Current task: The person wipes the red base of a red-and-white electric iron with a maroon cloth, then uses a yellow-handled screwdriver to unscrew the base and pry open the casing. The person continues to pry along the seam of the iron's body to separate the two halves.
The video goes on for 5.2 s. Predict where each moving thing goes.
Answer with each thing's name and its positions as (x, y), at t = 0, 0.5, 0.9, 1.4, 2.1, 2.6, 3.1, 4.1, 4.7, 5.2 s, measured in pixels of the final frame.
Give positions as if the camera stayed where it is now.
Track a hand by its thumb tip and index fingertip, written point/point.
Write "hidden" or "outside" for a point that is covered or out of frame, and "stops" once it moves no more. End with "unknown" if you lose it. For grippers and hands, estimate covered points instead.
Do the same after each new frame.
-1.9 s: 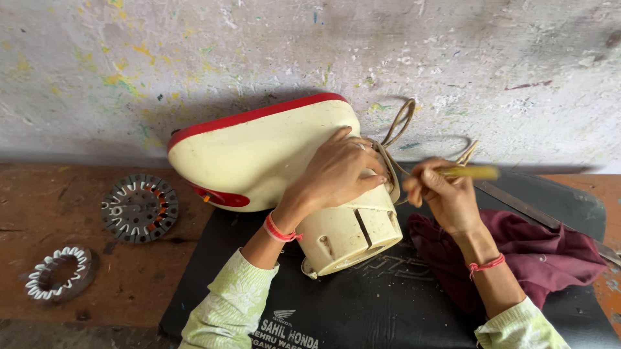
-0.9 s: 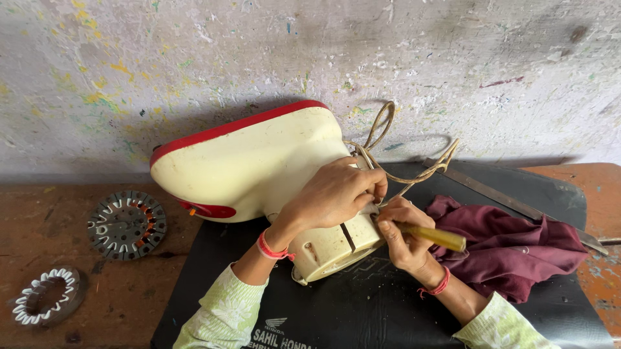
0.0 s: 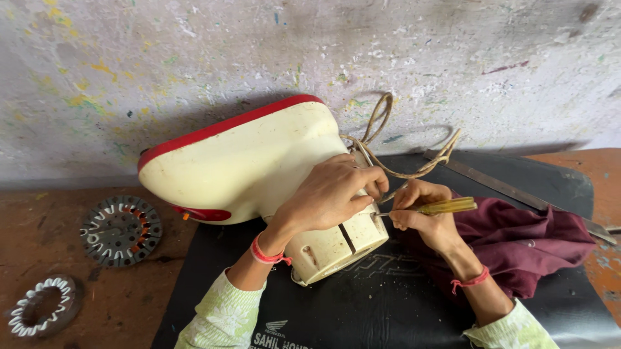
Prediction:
left hand: (369, 201)/(375, 192) (370, 201)/(371, 204) (370, 202)/(370, 205) (370, 201)/(371, 206) (371, 201)/(372, 208) (371, 201)/(372, 207) (372, 201)/(370, 208) (372, 200)/(373, 205) (370, 201)/(370, 207) (369, 201)/(377, 195)
right hand: (393, 212)/(408, 210) (389, 221)/(400, 215) (392, 213)/(395, 212) (388, 216)/(390, 215) (388, 213)/(392, 214) (392, 214)/(396, 216) (391, 216)/(395, 218) (389, 212)/(395, 214) (386, 218)/(389, 216) (389, 213)/(392, 210)

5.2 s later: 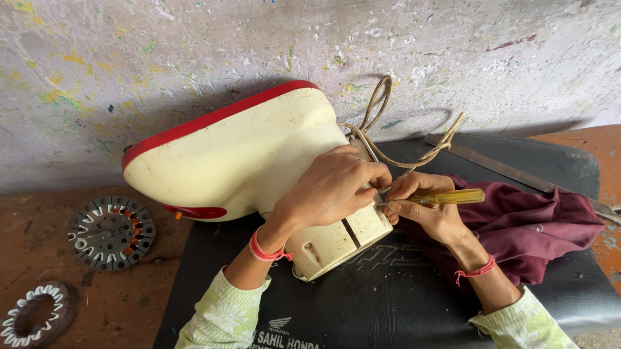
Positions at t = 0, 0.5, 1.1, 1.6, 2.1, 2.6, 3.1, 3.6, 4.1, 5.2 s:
left hand: (373, 192)/(381, 185) (374, 193)/(382, 188) (374, 194)/(382, 188) (374, 193)/(378, 191) (374, 192)/(372, 198) stops

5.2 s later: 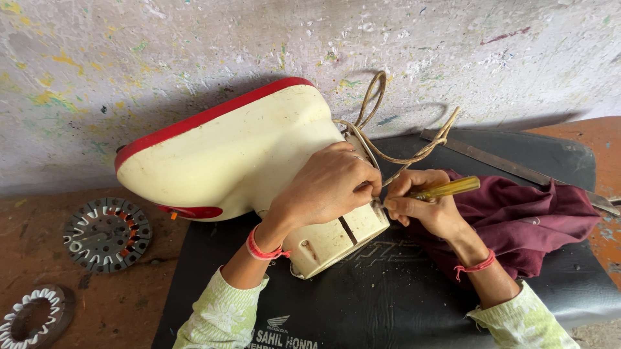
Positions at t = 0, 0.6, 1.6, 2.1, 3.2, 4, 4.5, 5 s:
yellow-handled screwdriver: (434, 192) (437, 194) (460, 153) (483, 151) (456, 183) stops
maroon cloth: (510, 221) (510, 221) (510, 221) (510, 221) (485, 230) (499, 236) (496, 264) (492, 278)
left hand: (370, 190)/(369, 195) (371, 190)/(369, 196) (375, 189)/(378, 187) (384, 172)/(393, 155) (363, 148)/(368, 116) (372, 159)/(379, 135) (443, 237)/(453, 202) (428, 224)/(433, 226)
right hand: (388, 201)/(392, 203) (391, 200)/(396, 203) (443, 167)/(458, 168) (461, 162)/(483, 160) (466, 230)/(468, 207) (579, 211)/(581, 210) (528, 226)/(526, 227) (504, 241)/(498, 230)

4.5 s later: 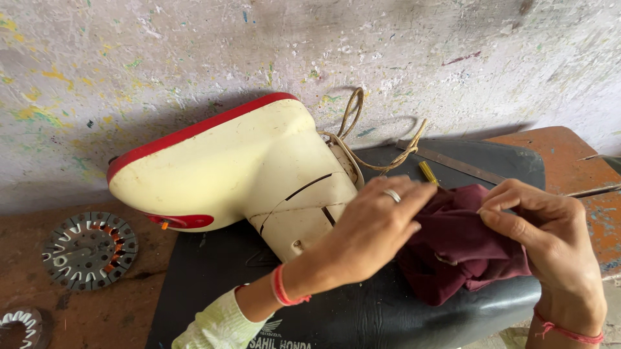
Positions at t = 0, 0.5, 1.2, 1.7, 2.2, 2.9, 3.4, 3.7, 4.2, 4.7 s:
maroon cloth: hidden hidden hidden hidden (452, 228) (427, 212) (415, 220) (409, 231) (381, 198) (438, 224)
left hand: (420, 228)/(427, 197) (407, 218)/(411, 220) (413, 233)/(413, 232) (417, 215)/(414, 208) (337, 138)/(338, 126) (327, 133)/(331, 117) (321, 134)/(325, 116) (329, 133)/(330, 114) (302, 115)/(314, 107) (312, 136)/(323, 144)
right hand: (489, 217)/(488, 217) (472, 232)/(466, 223) (541, 184)/(521, 176) (430, 253)/(427, 202) (362, 200)/(354, 187) (356, 215)/(341, 209) (345, 216)/(327, 206) (370, 211)/(362, 202) (330, 211)/(315, 204) (349, 171)/(345, 160)

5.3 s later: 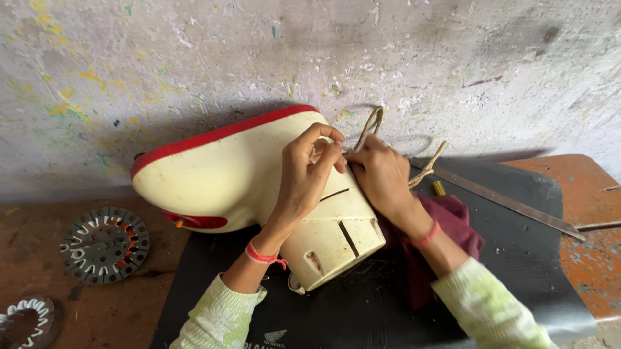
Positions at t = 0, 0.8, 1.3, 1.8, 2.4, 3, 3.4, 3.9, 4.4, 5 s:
maroon cloth: (441, 238) (444, 245) (434, 241) (439, 245) (433, 233) (433, 232) (428, 240) (407, 241) (386, 250) (407, 240)
left hand: (338, 144)/(342, 144) (341, 148)/(343, 143) (340, 153)/(343, 147) (341, 153)/(343, 148) (343, 153)/(346, 149) (344, 156)/(346, 153) (344, 157)/(344, 155) (346, 159)/(345, 157) (344, 152)/(348, 155) (340, 148)/(347, 157)
right hand: (351, 162)/(347, 157) (377, 228)/(374, 196) (354, 159)/(351, 157) (383, 206)/(376, 193) (397, 247)/(392, 235) (393, 240)/(389, 230) (392, 240)/(388, 232) (356, 240)/(354, 228) (325, 230)/(316, 222) (416, 280)/(394, 257)

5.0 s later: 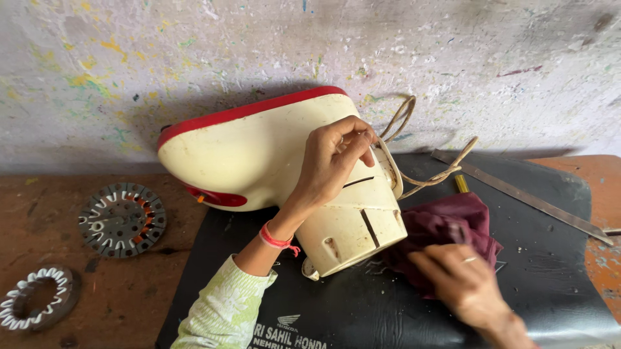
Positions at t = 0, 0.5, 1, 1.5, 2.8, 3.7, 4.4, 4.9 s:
yellow-handled screwdriver: (461, 184) (461, 184) (450, 167) (439, 151) (449, 210) (440, 241) (435, 251) (440, 251)
maroon cloth: (446, 233) (532, 238) stops
left hand: (369, 133)/(375, 143) (378, 137)/(378, 147) (377, 140)/(378, 147) (406, 184)/(398, 165) (395, 159)/(387, 160) (390, 163)/(384, 164) stops
right hand: (434, 275)/(414, 250) (568, 201)/(550, 189) (464, 175)/(476, 173) (464, 122)/(453, 124) (414, 198)/(413, 202) (419, 210)/(415, 206) (406, 218)/(416, 221) (408, 219)/(418, 222)

